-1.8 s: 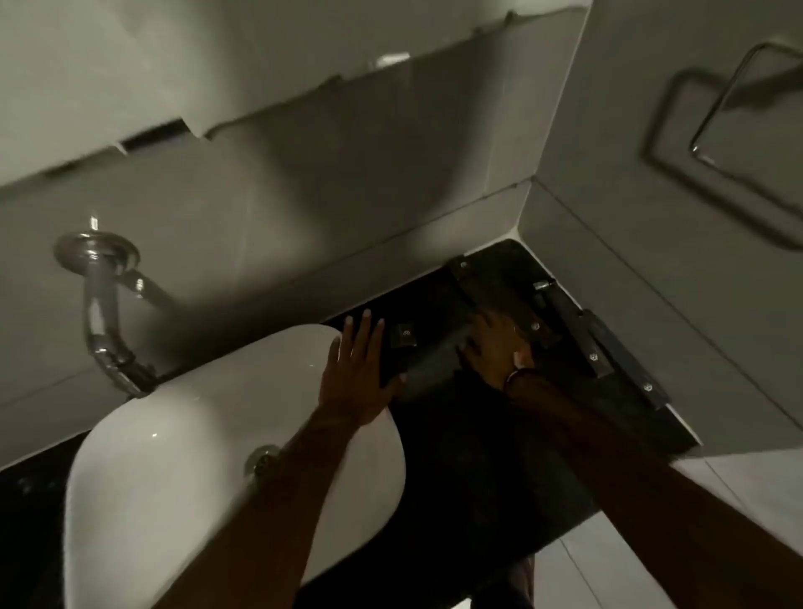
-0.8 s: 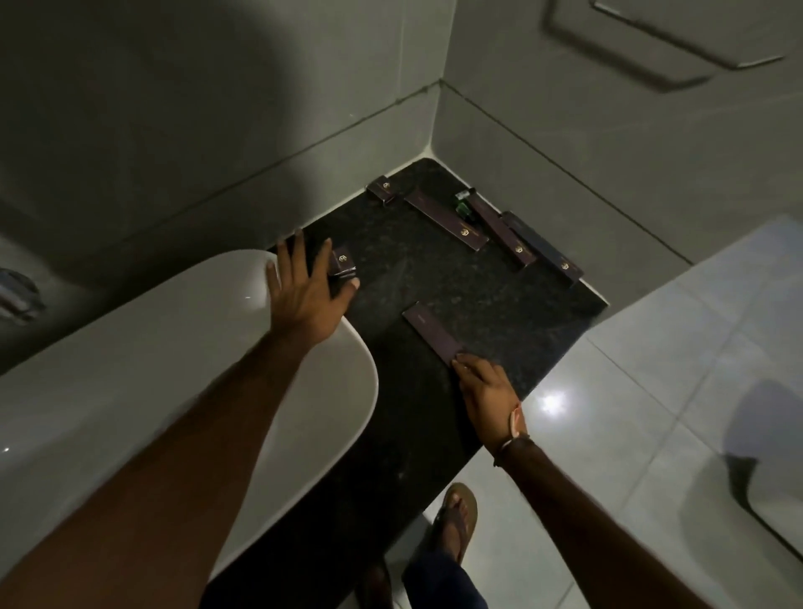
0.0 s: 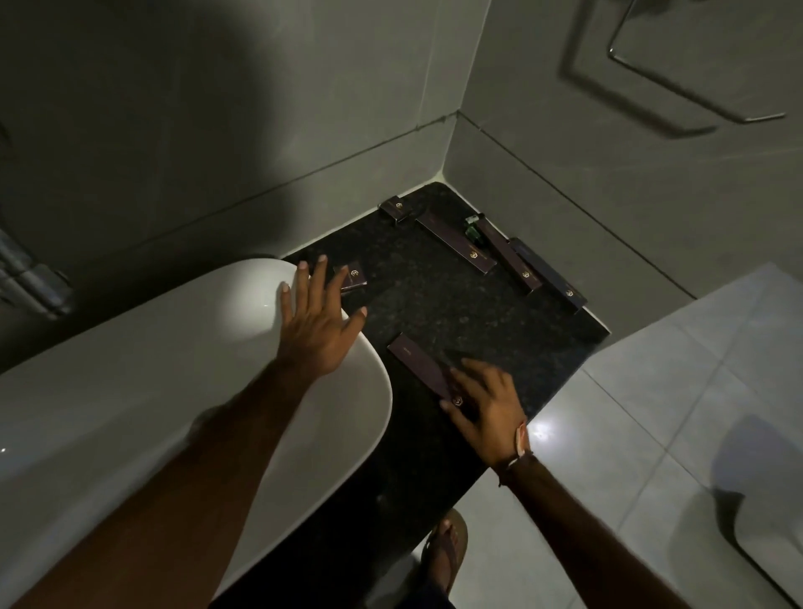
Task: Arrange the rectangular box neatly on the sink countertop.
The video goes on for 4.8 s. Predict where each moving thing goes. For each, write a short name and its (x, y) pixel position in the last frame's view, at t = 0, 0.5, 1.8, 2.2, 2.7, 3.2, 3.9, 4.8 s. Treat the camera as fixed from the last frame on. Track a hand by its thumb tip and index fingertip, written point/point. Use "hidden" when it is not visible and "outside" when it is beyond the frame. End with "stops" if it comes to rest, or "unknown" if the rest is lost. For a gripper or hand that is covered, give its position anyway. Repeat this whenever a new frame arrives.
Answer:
long flat brown box: (455, 242) (451, 237) (453, 348) (456, 355) stops
long narrow brown box: (508, 255) (508, 255) (508, 255) (508, 255) (507, 262) (496, 329) stops
long dark grey box: (547, 272) (547, 272) (547, 272) (547, 272) (547, 272) (547, 272) (547, 272) (518, 300)
right hand: (447, 404)/(453, 369) (469, 276)/(475, 250) (488, 390)/(484, 375) (506, 345)/(513, 328) (528, 297)/(529, 282) (523, 374)/(522, 357) (516, 365)/(517, 349) (545, 331)/(539, 319)

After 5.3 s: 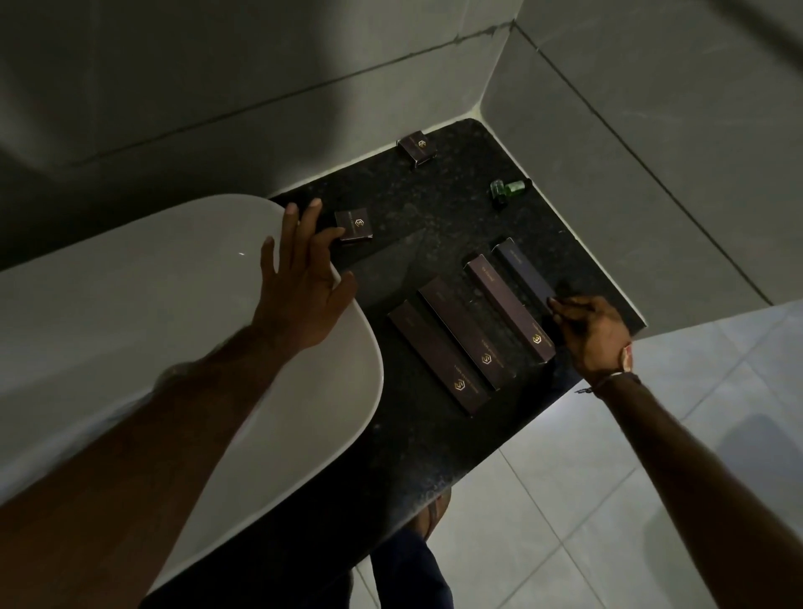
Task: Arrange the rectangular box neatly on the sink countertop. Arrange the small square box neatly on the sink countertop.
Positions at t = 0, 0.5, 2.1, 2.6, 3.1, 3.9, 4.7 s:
long dark grey box: (532, 283) (513, 276) stops
small square brown box: (354, 225) (354, 225) (377, 281) stops
small square brown box: (417, 148) (417, 148) (417, 148) (417, 148) (421, 156) (410, 254) (410, 249)
right hand: (559, 325)/(554, 306) (553, 278)/(548, 265) (377, 282)/(386, 268) (419, 184)/(436, 167) (413, 191)/(426, 151) (403, 267)/(431, 257) (423, 231)/(446, 229)

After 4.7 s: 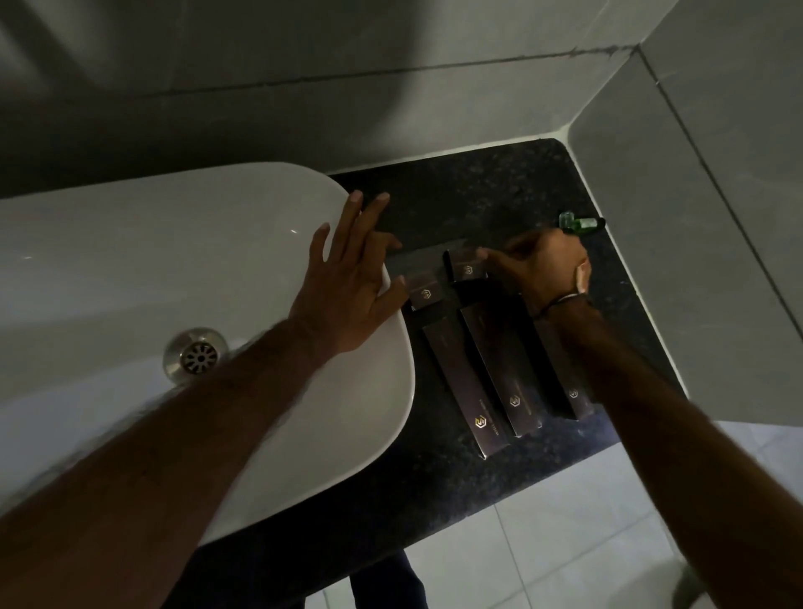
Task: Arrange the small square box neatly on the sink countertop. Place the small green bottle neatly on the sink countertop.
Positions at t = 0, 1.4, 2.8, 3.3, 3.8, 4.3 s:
small green bottle: (566, 222) (566, 222) (511, 267) stops
small green bottle: (587, 225) (587, 225) (587, 225) (592, 227) (578, 224) (548, 252)
right hand: (484, 250)/(507, 252) (461, 276)/(479, 257) (508, 268)/(511, 252) (576, 246)/(585, 222) (575, 229)/(598, 220) (545, 261)/(550, 245)

